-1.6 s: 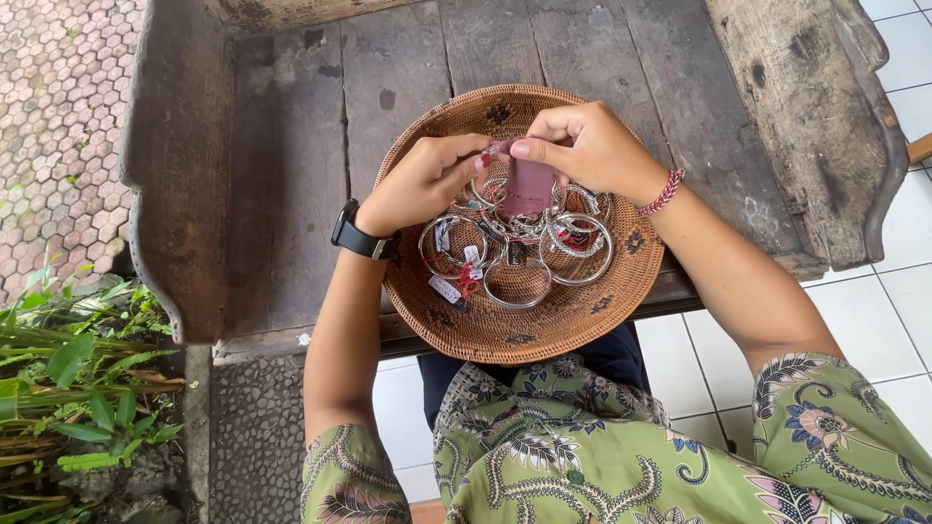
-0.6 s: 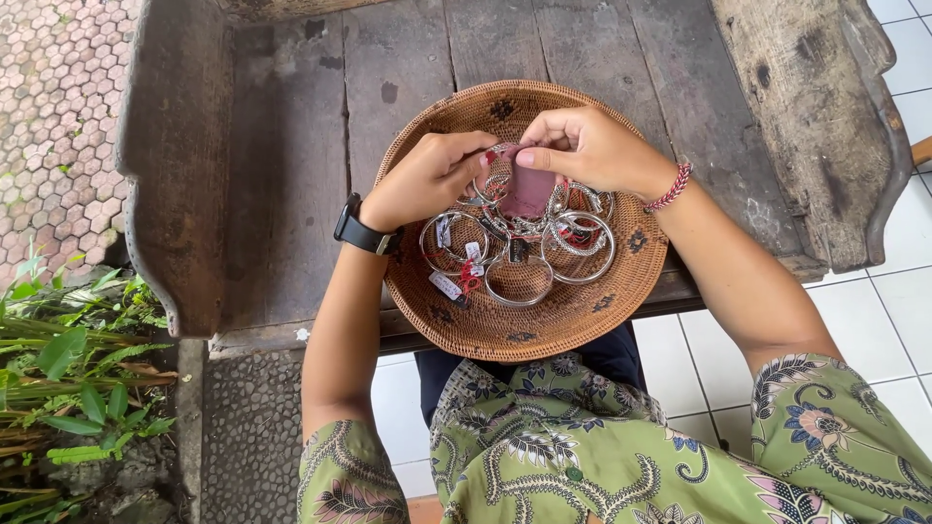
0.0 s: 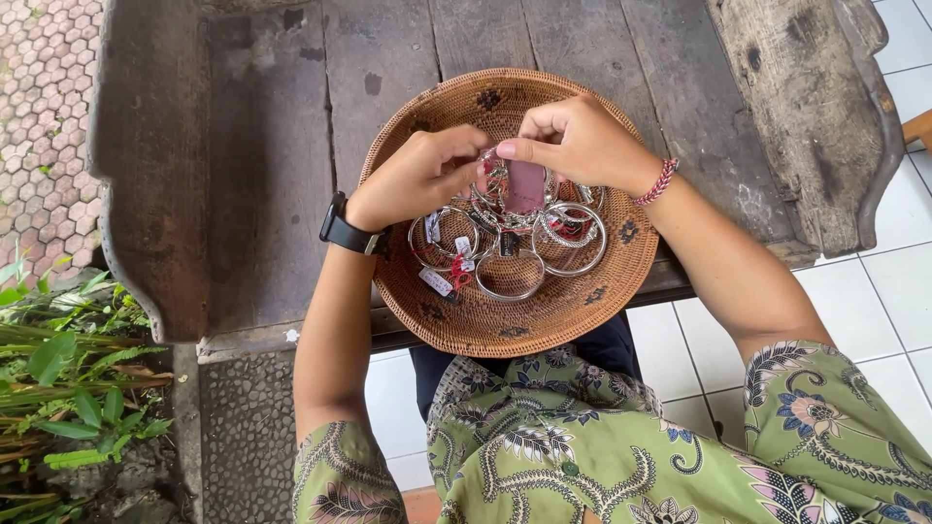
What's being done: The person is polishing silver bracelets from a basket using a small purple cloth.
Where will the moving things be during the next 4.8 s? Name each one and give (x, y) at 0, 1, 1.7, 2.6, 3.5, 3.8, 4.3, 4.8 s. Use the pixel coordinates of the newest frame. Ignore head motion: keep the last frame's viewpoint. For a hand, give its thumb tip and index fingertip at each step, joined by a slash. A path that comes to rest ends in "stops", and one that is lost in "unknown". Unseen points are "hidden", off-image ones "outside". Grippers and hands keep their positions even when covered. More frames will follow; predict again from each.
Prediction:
small purple polishing cloth: (523, 182) (500, 142) (515, 149) stops
wide engraved silver bracelet: (495, 173) (487, 147) (491, 148) (484, 161) (485, 160) (484, 158) (481, 156) (482, 150)
left hand: (481, 168)/(500, 149) (477, 145)/(474, 161) (486, 162)/(483, 169) (486, 172)/(491, 172) (484, 171)/(486, 170) (483, 172)/(485, 172) (481, 171)/(484, 168) (483, 162)/(481, 165)
right hand: (508, 149)/(528, 162) (509, 129)/(502, 120) (514, 124)/(498, 124) (500, 144)/(509, 163) (507, 140)/(501, 146) stops

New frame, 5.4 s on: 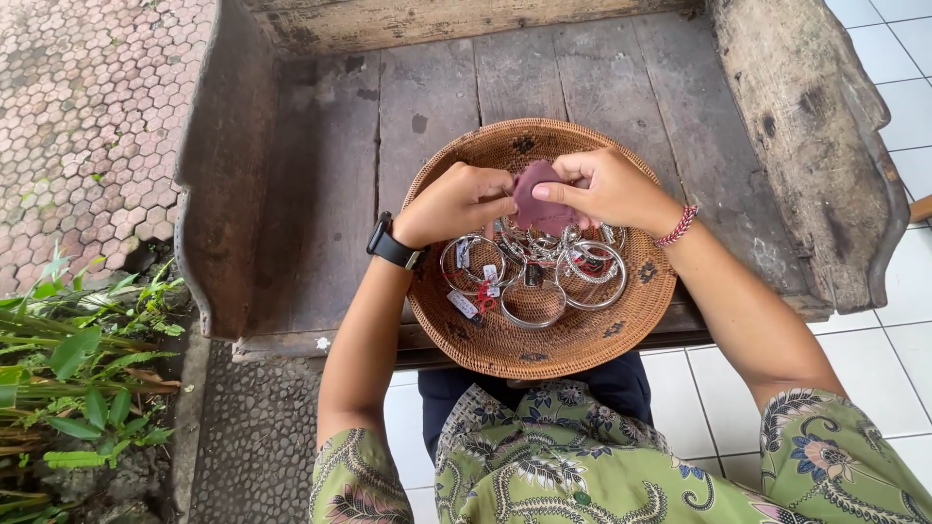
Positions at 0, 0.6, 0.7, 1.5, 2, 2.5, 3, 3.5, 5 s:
small purple polishing cloth: (543, 199) (556, 215) (553, 208) (549, 186) (565, 177) (567, 184) (539, 209) stops
wide engraved silver bracelet: (514, 196) (526, 205) (525, 197) (518, 189) (535, 174) (539, 177) (518, 202) stops
left hand: (517, 204)/(518, 208) (521, 215)/(524, 222) (516, 205)/(519, 214) (517, 196)/(515, 208) (535, 180)/(511, 190) (534, 181)/(517, 188) (512, 212)/(499, 227) (511, 208)/(496, 213) (514, 212)/(497, 218)
right hand: (543, 190)/(551, 197) (539, 201)/(546, 207) (537, 191)/(535, 197) (537, 183)/(533, 178) (561, 172)/(561, 176) (553, 174)/(552, 179) (526, 205)/(536, 208) stops

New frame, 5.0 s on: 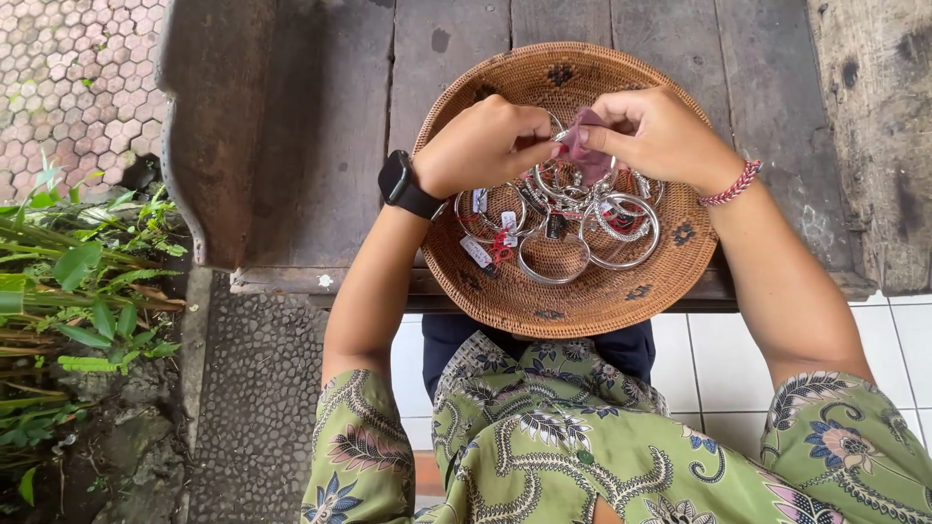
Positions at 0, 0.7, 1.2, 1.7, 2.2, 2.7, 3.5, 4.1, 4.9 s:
small purple polishing cloth: (587, 147) (581, 146) (579, 151) (601, 109) (648, 57) (613, 107) (594, 127) (595, 122) (602, 115)
wide engraved silver bracelet: (562, 138) (565, 132) (565, 147) (577, 113) (574, 69) (578, 90) (571, 110) (574, 105) (581, 104)
left hand: (556, 148)/(535, 154) (552, 141)/(538, 144) (556, 156)/(541, 161) (553, 118)/(552, 110) (555, 107)/(544, 101) (558, 110)/(548, 112) (555, 117)/(552, 120) (559, 116)/(551, 116) (544, 147)/(547, 107)
right hand: (573, 141)/(577, 147) (577, 138)/(576, 138) (569, 144)/(593, 152) (609, 90)/(582, 76) (654, 41)/(636, 33) (613, 96)/(611, 89) (592, 111)/(600, 101) (592, 110)/(591, 86) (600, 96)/(594, 81)

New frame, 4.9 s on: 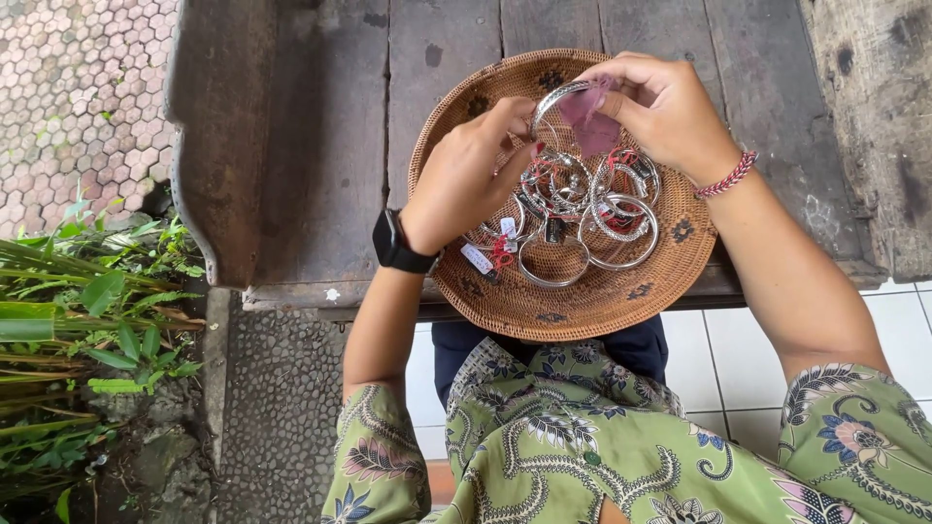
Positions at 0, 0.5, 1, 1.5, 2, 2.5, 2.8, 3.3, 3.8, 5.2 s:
small purple polishing cloth: (590, 116) (608, 98) (593, 97) (592, 112) (664, 47) (647, 54) (605, 94) (602, 117) (599, 132) (594, 137)
wide engraved silver bracelet: (566, 108) (579, 102) (574, 88) (566, 110) (608, 76) (574, 89) (566, 98) (571, 110) (567, 122) (564, 130)
left hand: (533, 151)/(532, 112) (580, 131)/(572, 90) (557, 106)/(557, 109) (563, 123)/(564, 127) (575, 109)/(573, 102) (572, 103)/(572, 89) (574, 107)/(583, 98) (579, 122)/(561, 129) (575, 136)/(533, 149) (557, 133)/(544, 160)
right hand: (586, 98)/(579, 84) (607, 76)/(595, 98) (597, 77)/(579, 64) (583, 106)/(580, 114) (666, 14)/(653, 31) (662, 46)/(658, 24) (608, 86)/(596, 65) (602, 99)/(592, 123) (586, 118)/(578, 141) (572, 126)/(592, 151)

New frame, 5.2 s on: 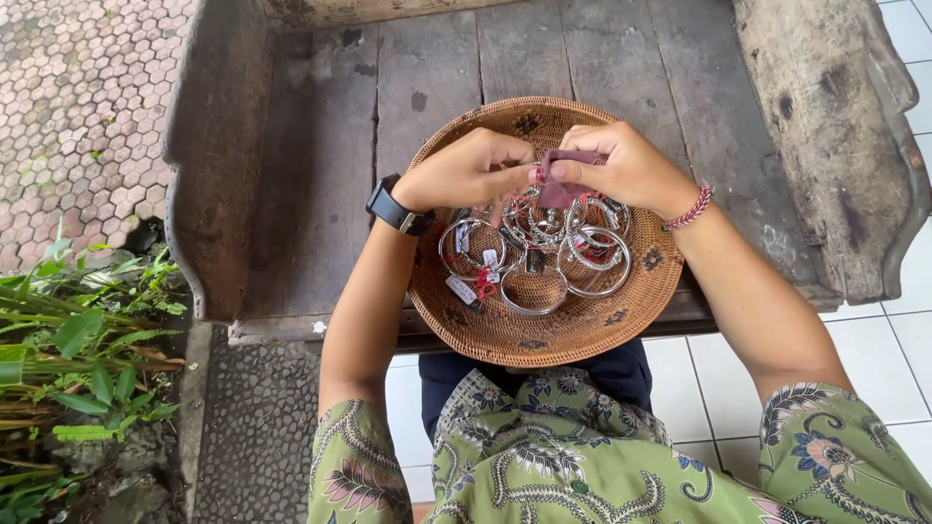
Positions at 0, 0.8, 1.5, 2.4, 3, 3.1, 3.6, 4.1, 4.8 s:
wide engraved silver bracelet: (537, 170) (543, 149) (549, 141) (544, 176) (542, 178) (544, 171) (538, 183) (535, 181) (529, 183)
left hand: (531, 173)/(520, 197) (529, 147)/(522, 177) (525, 139)/(521, 172) (535, 176)/(526, 204) (535, 174)/(525, 203) (534, 172)/(527, 201) (539, 185)/(529, 211) (549, 197)/(532, 211) (541, 201)/(534, 208)
right hand: (545, 167)/(565, 188) (553, 148)/(552, 174) (562, 132)/(547, 145) (557, 171)/(549, 184) (547, 173)/(557, 187) (549, 167)/(549, 182) (545, 181)/(561, 191) (542, 180)/(559, 193) (537, 185)/(561, 188)

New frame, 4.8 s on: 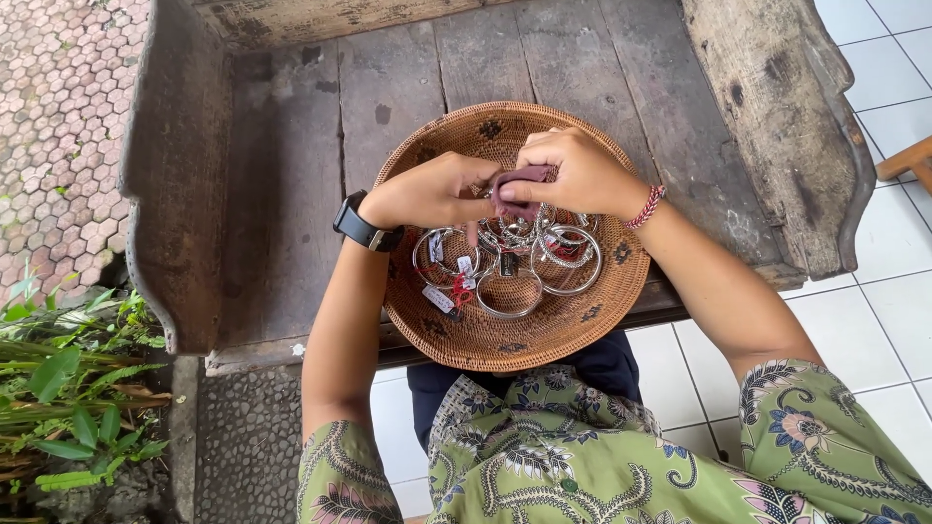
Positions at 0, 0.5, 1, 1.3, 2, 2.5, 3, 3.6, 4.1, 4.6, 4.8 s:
small purple polishing cloth: (518, 191) (531, 188) (534, 176) (527, 172) (537, 150) (524, 174) (541, 147) (535, 156) (580, 93) (553, 123) (537, 148)
wide engraved silver bracelet: (492, 189) (496, 180) (502, 166) (498, 155) (507, 145) (499, 175) (507, 140) (510, 148) (482, 98) (499, 124) (495, 140)
left hand: (506, 206)/(500, 213) (508, 196)/(493, 206) (498, 181)/(511, 141) (497, 166)/(504, 144) (500, 161)/(504, 167) (505, 187)/(508, 186) (495, 158)/(492, 159) (506, 174)/(499, 183) (464, 115)/(459, 133) (497, 148)/(505, 150) (503, 153)/(510, 156)
right hand: (502, 190)/(526, 191) (522, 173)/(497, 171) (510, 161)/(517, 198) (515, 159)/(509, 177) (526, 135)/(500, 126) (505, 169)/(528, 179) (530, 136)/(507, 119) (523, 143)/(513, 138) (597, 66)/(594, 67) (561, 100)/(548, 89) (528, 136)/(533, 129)

